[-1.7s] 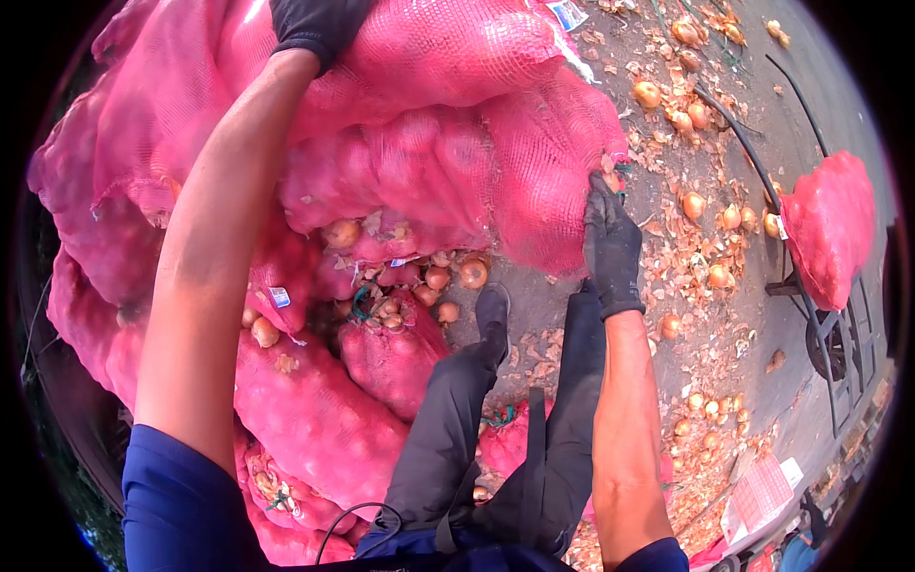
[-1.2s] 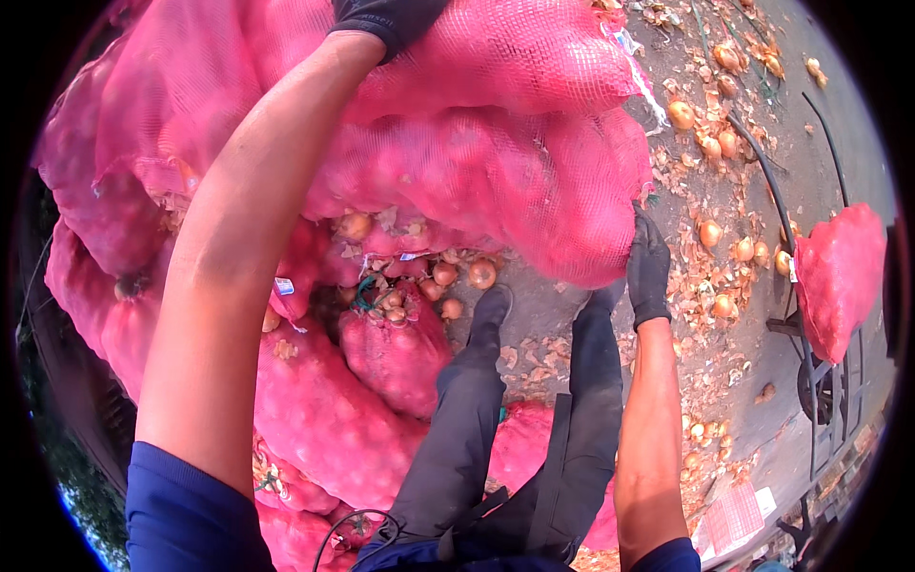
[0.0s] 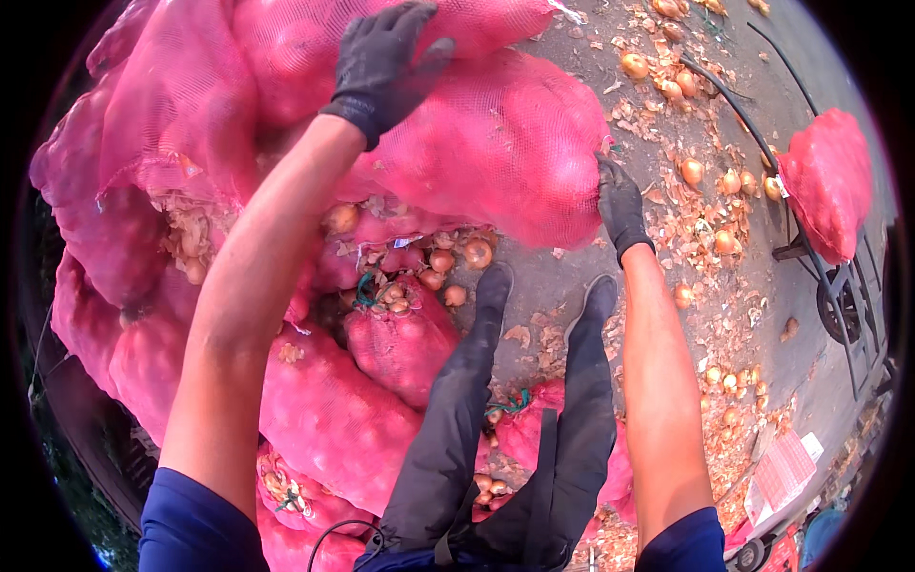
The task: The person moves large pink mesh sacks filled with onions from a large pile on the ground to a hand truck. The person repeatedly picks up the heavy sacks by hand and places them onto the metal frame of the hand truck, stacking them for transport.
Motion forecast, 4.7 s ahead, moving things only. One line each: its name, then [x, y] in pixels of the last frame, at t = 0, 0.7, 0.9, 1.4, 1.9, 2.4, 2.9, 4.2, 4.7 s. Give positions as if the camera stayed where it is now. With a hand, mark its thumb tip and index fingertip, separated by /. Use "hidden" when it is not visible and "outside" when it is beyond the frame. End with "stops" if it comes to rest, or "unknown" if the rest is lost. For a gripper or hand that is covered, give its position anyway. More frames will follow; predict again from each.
pink mesh sack of onions: [479, 150] [459, 215] [458, 189] [477, 190] [485, 211] [449, 212] [455, 200] [444, 192] [444, 196]
left hand: [437, 55]/[424, 18] [424, 460]/[420, 452] [417, 431]/[409, 417] [543, 120]/[524, 97] [531, 149]/[523, 122] [553, 271]/[552, 233] [340, 127]/[317, 118] [317, 139]/[303, 140] [318, 132]/[302, 131]
right hand: [603, 169]/[597, 156] [558, 298]/[563, 269] [584, 270]/[586, 246] [586, 267]/[586, 248] [558, 309]/[562, 288] [543, 335]/[544, 324] [574, 296]/[578, 290] [599, 212]/[603, 220] [592, 204]/[594, 213]

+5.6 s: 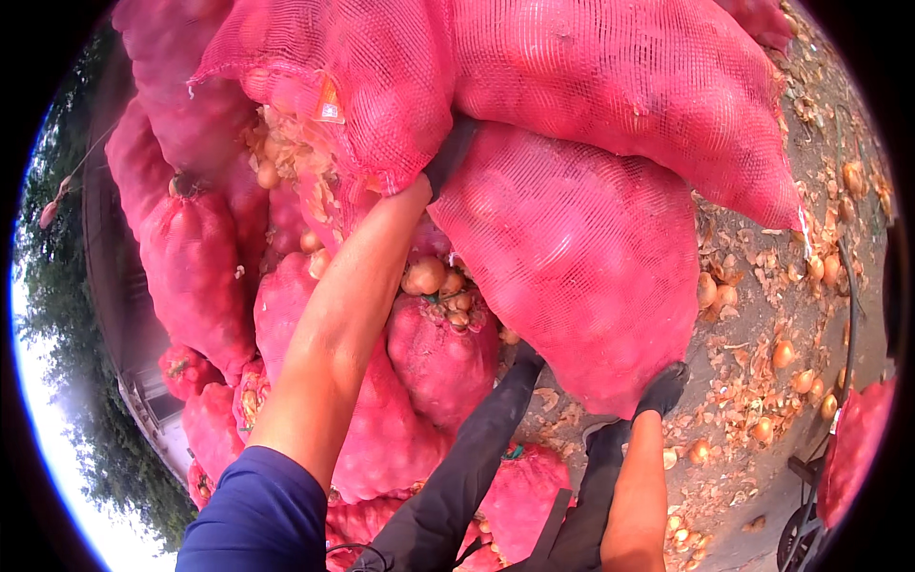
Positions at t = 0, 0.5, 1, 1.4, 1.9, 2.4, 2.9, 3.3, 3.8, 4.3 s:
pink mesh sack of onions: [575, 257] [573, 259] [570, 264] [569, 249] [579, 260] [592, 270] [600, 273] [608, 269] [630, 288] [629, 285]
left hand: [472, 123]/[464, 101] [492, 134]/[482, 110] unknown
right hand: [681, 362]/[681, 363] [691, 351]/[690, 356] [710, 338]/[705, 346] [706, 333]/[699, 343] [690, 386]/[676, 384] [681, 380]/[675, 369] [679, 378]/[677, 366] [687, 381]/[678, 371] [699, 395]/[692, 384] [695, 392]/[682, 383]

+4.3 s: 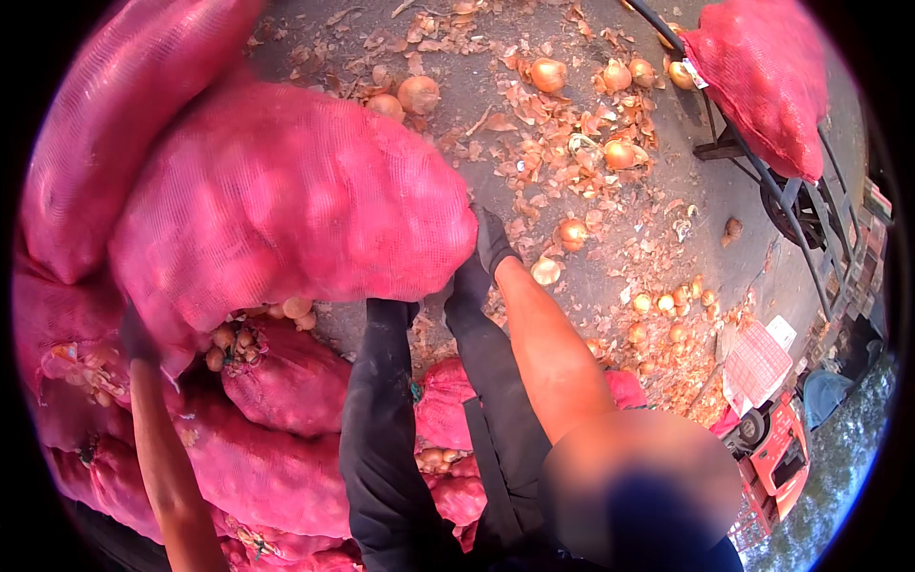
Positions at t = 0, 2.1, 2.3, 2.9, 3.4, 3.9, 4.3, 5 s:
pink mesh sack of onions: [293, 207] [351, 222] [370, 248] [464, 317] [696, 433] [769, 395] [874, 326] [879, 202]
left hand: [137, 307]/[140, 302] [231, 380]/[241, 369] [214, 382]/[224, 371] [294, 420]/[305, 415] outside outside unknown
right hand: [473, 204]/[457, 210] [560, 202]/[548, 204] [604, 221]/[589, 224] [687, 289]/[672, 295] [810, 354]/[797, 341] [846, 395]/[835, 379] [871, 356]/[866, 333] [876, 280]/[872, 278]

